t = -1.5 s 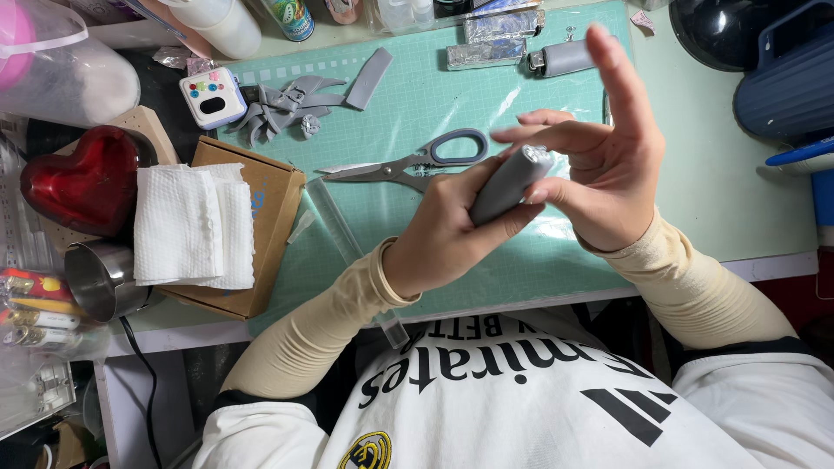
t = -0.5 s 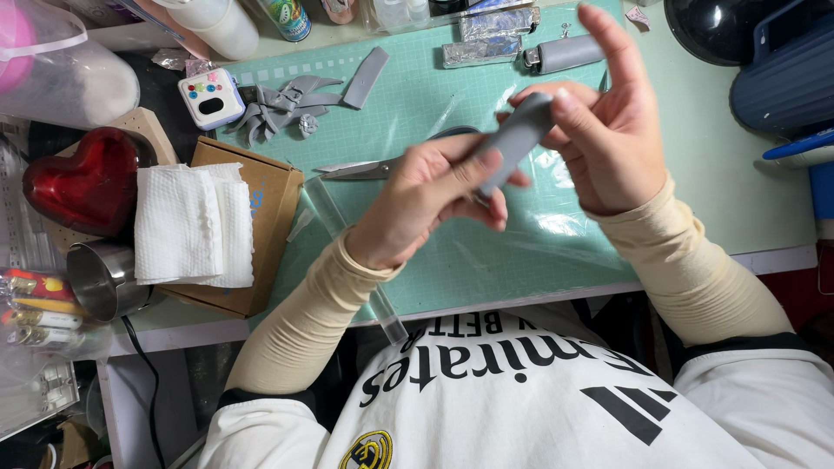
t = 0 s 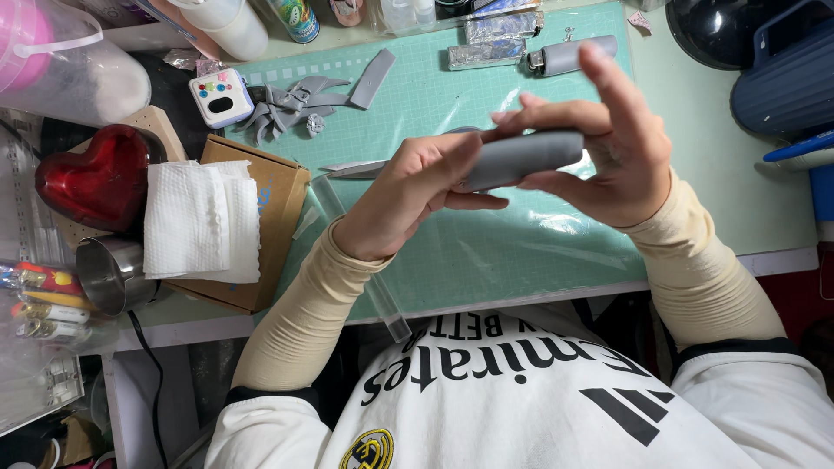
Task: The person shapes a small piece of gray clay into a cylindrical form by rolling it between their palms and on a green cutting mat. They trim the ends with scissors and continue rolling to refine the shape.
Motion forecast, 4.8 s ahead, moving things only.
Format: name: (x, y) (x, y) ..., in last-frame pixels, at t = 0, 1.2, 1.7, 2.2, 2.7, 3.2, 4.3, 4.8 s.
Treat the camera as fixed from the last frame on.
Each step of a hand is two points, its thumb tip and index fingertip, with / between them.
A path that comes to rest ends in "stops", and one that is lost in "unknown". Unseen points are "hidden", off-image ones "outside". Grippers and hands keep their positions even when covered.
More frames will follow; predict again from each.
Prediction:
lighter wrapped in gray clay: (519, 158) (681, 199) hidden hidden hidden (676, 184) (703, 229) (740, 231)
left hand: (465, 143)/(513, 151) (536, 196)/(551, 165) (534, 198)/(551, 185) (524, 199)/(543, 193) (527, 206)/(547, 201) (532, 209)/(551, 206) (527, 210)/(545, 205) (532, 203)/(550, 198)
right hand: (525, 184)/(591, 54) (668, 216)/(661, 179) (621, 159)/(652, 68) (634, 163)/(677, 73) (638, 165)/(674, 76) (648, 196)/(660, 102) (711, 286)/(731, 177) (734, 241)/(754, 195)

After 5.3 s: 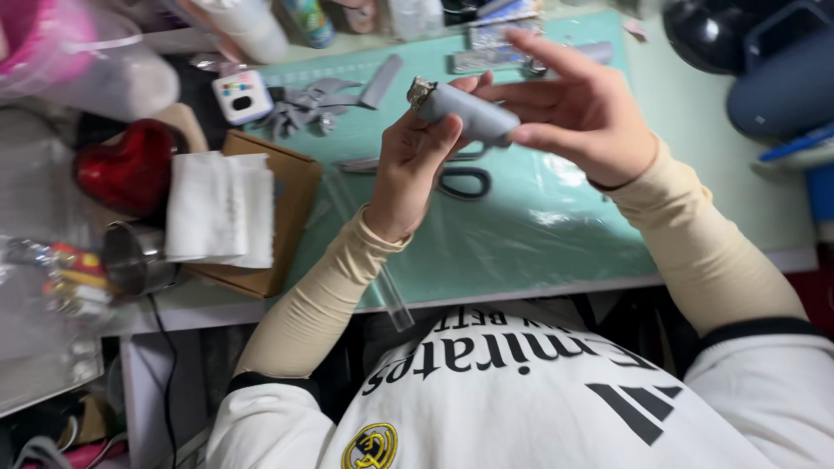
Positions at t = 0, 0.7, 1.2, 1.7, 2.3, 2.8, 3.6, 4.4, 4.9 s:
lighter wrapped in gray clay: (465, 112) (502, 131) (502, 145) (516, 165) (515, 171) (474, 190) (464, 149) (488, 152) (487, 150)
flat gray clay strip: (380, 81) (380, 81) (380, 81) (380, 81) (380, 81) (382, 78) (580, 70) (540, 148) (532, 146)
left hand: (449, 124)/(469, 86) (483, 158)/(474, 97) (496, 175)/(498, 116) (515, 199)/(520, 151) (506, 192)/(528, 160) (492, 210)/(488, 160) (480, 165)/(481, 129) (504, 171)/(498, 123) (505, 172)/(497, 125)
right hand: (521, 143)/(511, 44) (529, 142)/(538, 60) (517, 173)/(560, 58) (534, 194)/(598, 66) (520, 188)/(565, 59) (399, 94)/(368, 78) (566, 40)/(560, 42) (526, 116)/(512, 52) (518, 115)/(518, 42)

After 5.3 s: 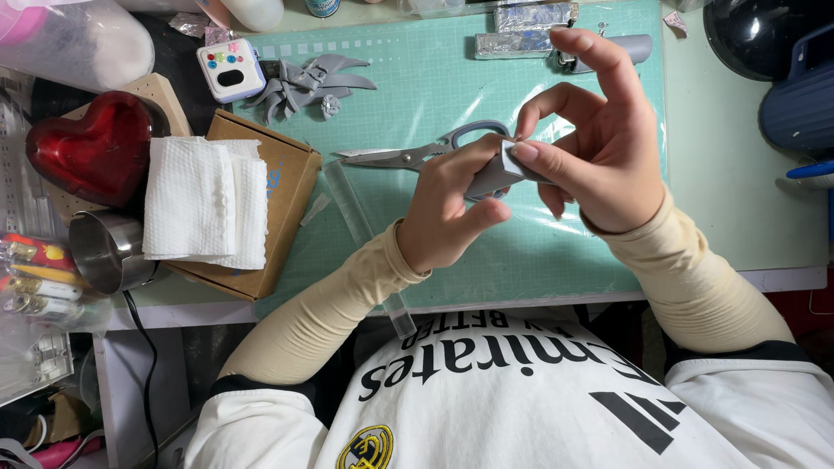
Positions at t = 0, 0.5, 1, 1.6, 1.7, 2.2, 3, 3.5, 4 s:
lighter wrapped in gray clay: (490, 177) (469, 168) (467, 175) (428, 132) (416, 111) (378, 100) (361, 95) (389, 106) (403, 108)
flat gray clay strip: (520, 160) (493, 145) (485, 161) (456, 99) (425, 61) (376, 15) (363, 16) (401, 32) (415, 48)
gray-handled scissors: (418, 156) (418, 156) (418, 156) (418, 156) (418, 156) (438, 164) (520, 175) (506, 168) (512, 164)
left hand: (499, 211)/(521, 158) (432, 134)/(496, 172) (444, 139)/(489, 175) (403, 94)/(446, 126) (361, 58)/(435, 107) (288, 46)/(404, 38) (310, 66)/(380, 72) (355, 85)/(413, 61) (382, 93)/(428, 57)
right hand: (520, 147)/(561, 37) (522, 143)/(535, 82) (521, 161)/(518, 97) (501, 145)/(493, 116) (469, 176)/(456, 129) (489, 183)/(481, 164) (577, 246)/(544, 228) (552, 241)/(532, 228) (555, 234)/(539, 229)

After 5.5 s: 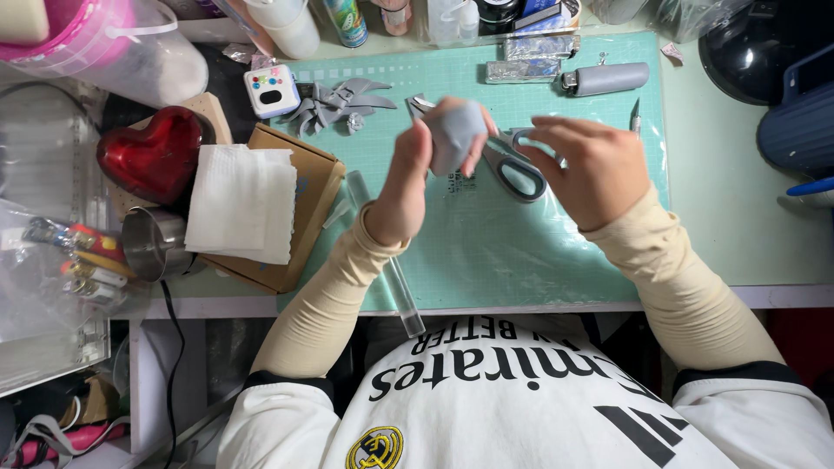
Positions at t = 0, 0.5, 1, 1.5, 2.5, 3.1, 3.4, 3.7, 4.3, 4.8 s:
lighter wrapped in gray clay: (452, 141) (507, 184) (509, 177) (502, 174) (494, 199) (501, 214) (501, 216) (509, 193) (506, 179) (483, 178)
flat gray clay strip: (460, 121) (507, 181) (510, 171) (502, 135) hidden hidden hidden hidden hidden hidden
left hand: (410, 125)/(480, 144) (484, 184)/(526, 175) (484, 182)/(525, 159) (493, 162)/(525, 121) (503, 170)/(536, 182) (518, 207)/(521, 231) (527, 227)/(537, 231) (521, 203)/(526, 186) (501, 191)/(518, 141) (481, 156)/(505, 147)
right hand: (518, 149)/(525, 129) (509, 210)/(505, 157) (511, 192)/(520, 164) (499, 179)/(516, 114) (524, 167)/(513, 147) (530, 215)/(518, 178) (526, 227)/(517, 211) (529, 199)/(520, 172) (529, 218)/(533, 148) (506, 206)/(508, 126)

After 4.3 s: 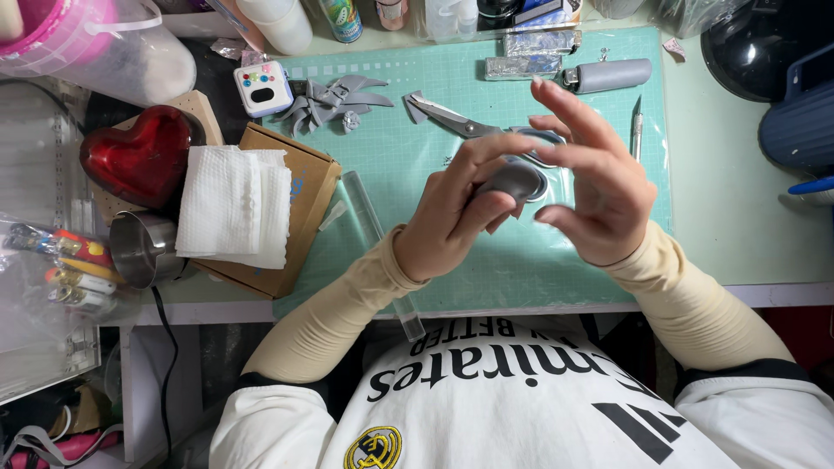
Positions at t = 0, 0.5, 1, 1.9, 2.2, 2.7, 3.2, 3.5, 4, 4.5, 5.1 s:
lighter wrapped in gray clay: (511, 184) (487, 182) (472, 194) (489, 172) (491, 171) (499, 186) (498, 171) (493, 177) (502, 195) (502, 185) (485, 166)
left hand: (506, 196)/(522, 143) (485, 160)/(510, 150) (462, 122)/(511, 182) (472, 133)/(524, 116) (474, 129)/(529, 133) (485, 149)/(547, 146) (486, 181)/(495, 131) (485, 187)/(491, 138) (509, 206)/(514, 167) (497, 194)/(497, 159) (515, 193)/(516, 176)
right hand: (536, 225)/(540, 153) (510, 212)/(513, 128) (540, 182)/(514, 142) (542, 184)/(516, 115) (582, 174)/(528, 114) (667, 180)/(556, 95) (525, 184)/(524, 145) (511, 210)/(510, 151) (537, 222)/(511, 150) (519, 204)/(511, 165) (544, 170)/(530, 118)

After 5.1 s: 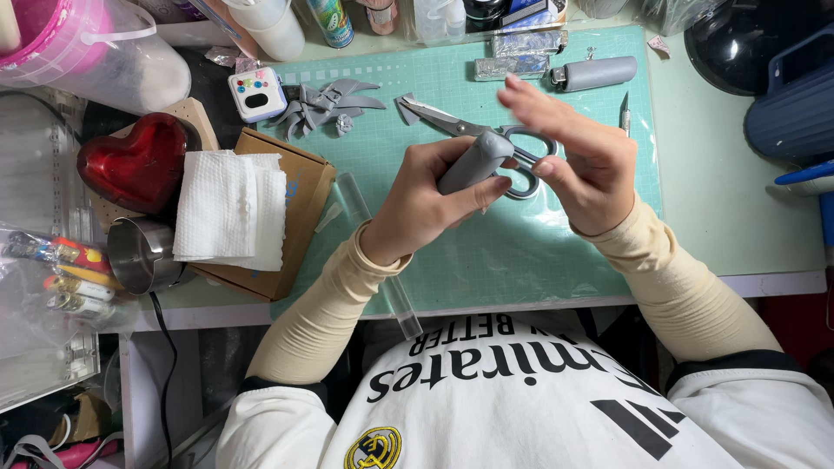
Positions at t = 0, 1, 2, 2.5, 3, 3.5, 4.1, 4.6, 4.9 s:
lighter wrapped in gray clay: (474, 163) (526, 184) (681, 223) hidden hidden hidden (696, 261) (684, 224) (675, 219)
left hand: (504, 188)/(505, 172) (477, 187)/(542, 225) (529, 209)/(541, 187) (521, 204)/(533, 182) (525, 197)/(535, 183) (528, 209)/(539, 194) (531, 213)/(542, 198) (527, 203)/(537, 189) (541, 217)/(543, 188)
right hand: (530, 164)/(515, 114) (577, 155)/(525, 109) (666, 240)/(681, 184) (639, 172)/(668, 96) (641, 162)/(689, 79) (648, 223)/(688, 133) (690, 282)/(697, 225) (724, 228)/(764, 202) (709, 241)/(748, 195)

